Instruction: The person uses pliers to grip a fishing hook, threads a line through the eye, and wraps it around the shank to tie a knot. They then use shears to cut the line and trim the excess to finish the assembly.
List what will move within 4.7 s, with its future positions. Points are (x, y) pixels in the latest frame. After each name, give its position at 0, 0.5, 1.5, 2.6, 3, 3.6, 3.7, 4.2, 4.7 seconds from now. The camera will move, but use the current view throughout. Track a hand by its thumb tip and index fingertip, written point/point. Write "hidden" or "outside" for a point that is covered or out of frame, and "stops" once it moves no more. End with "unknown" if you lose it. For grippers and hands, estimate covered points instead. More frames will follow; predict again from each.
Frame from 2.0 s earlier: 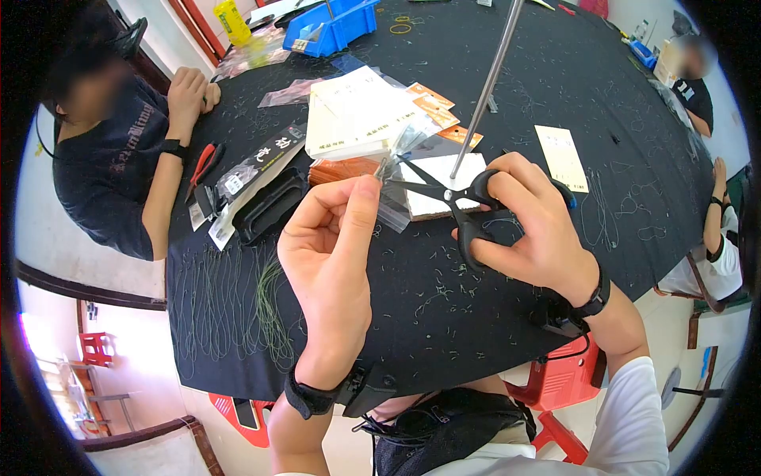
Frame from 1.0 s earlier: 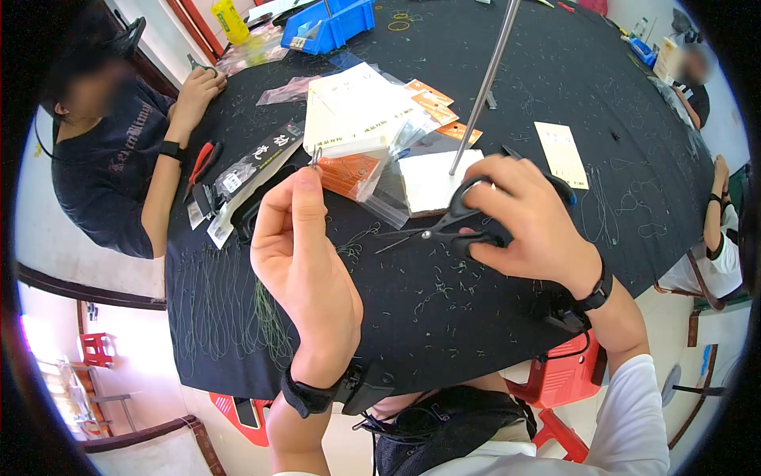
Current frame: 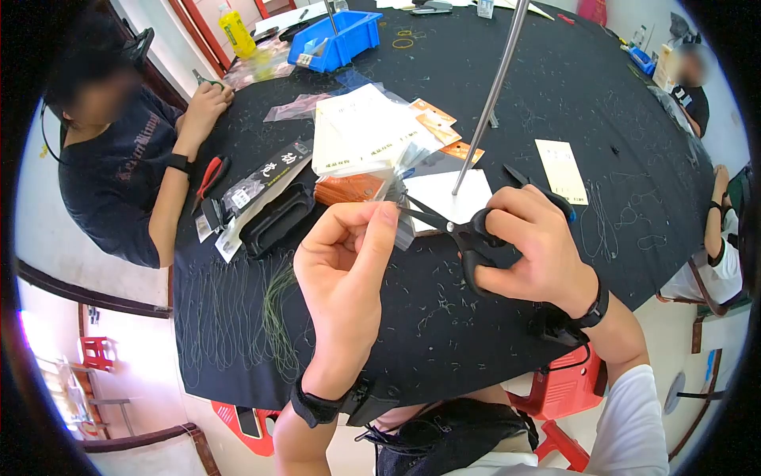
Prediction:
right hand: (479, 263)/(494, 235) (477, 266)/(490, 237) (477, 259)/(491, 232) (478, 262)/(491, 239) (476, 264)/(492, 243) (479, 268)/(500, 250) (479, 268)/(501, 250) (479, 268)/(494, 246) (474, 270)/(495, 250)

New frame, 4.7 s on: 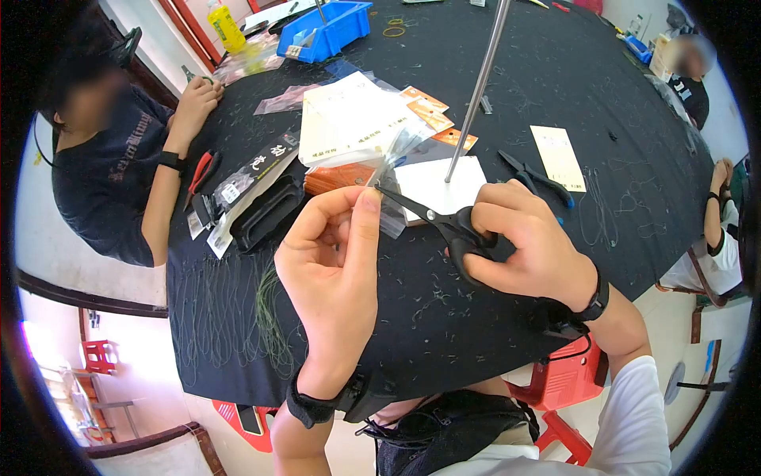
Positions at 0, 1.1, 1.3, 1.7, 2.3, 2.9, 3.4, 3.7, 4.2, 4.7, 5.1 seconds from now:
black scissors: (440, 220) (438, 219) (435, 228) (436, 220) (439, 214) (438, 212) (465, 222) (447, 231) (463, 211) (488, 205) (484, 175)
fishing hook with tied line: (377, 182) (374, 179) (374, 181) (374, 181) (372, 181) (370, 181) (447, 231) (448, 242) (454, 234) (456, 235) (416, 200)
left hand: (371, 198)/(368, 191) (368, 194)/(366, 191) (367, 193)/(369, 190) (365, 195)/(364, 192) (366, 194)/(362, 195) (363, 193)/(360, 194) (433, 236)/(431, 232) (439, 248)/(436, 241) (439, 243)/(435, 242) (439, 245)/(437, 244) (401, 210)/(408, 213)
right hand: (467, 259)/(489, 238) (468, 258)/(486, 236) (463, 271)/(486, 254) (460, 257)/(470, 235) (464, 249)/(477, 221) (464, 248)/(477, 220) (479, 244)/(484, 212) (478, 250)/(481, 229) (483, 244)/(483, 229) (485, 241)/(488, 221) (484, 222)/(490, 212)

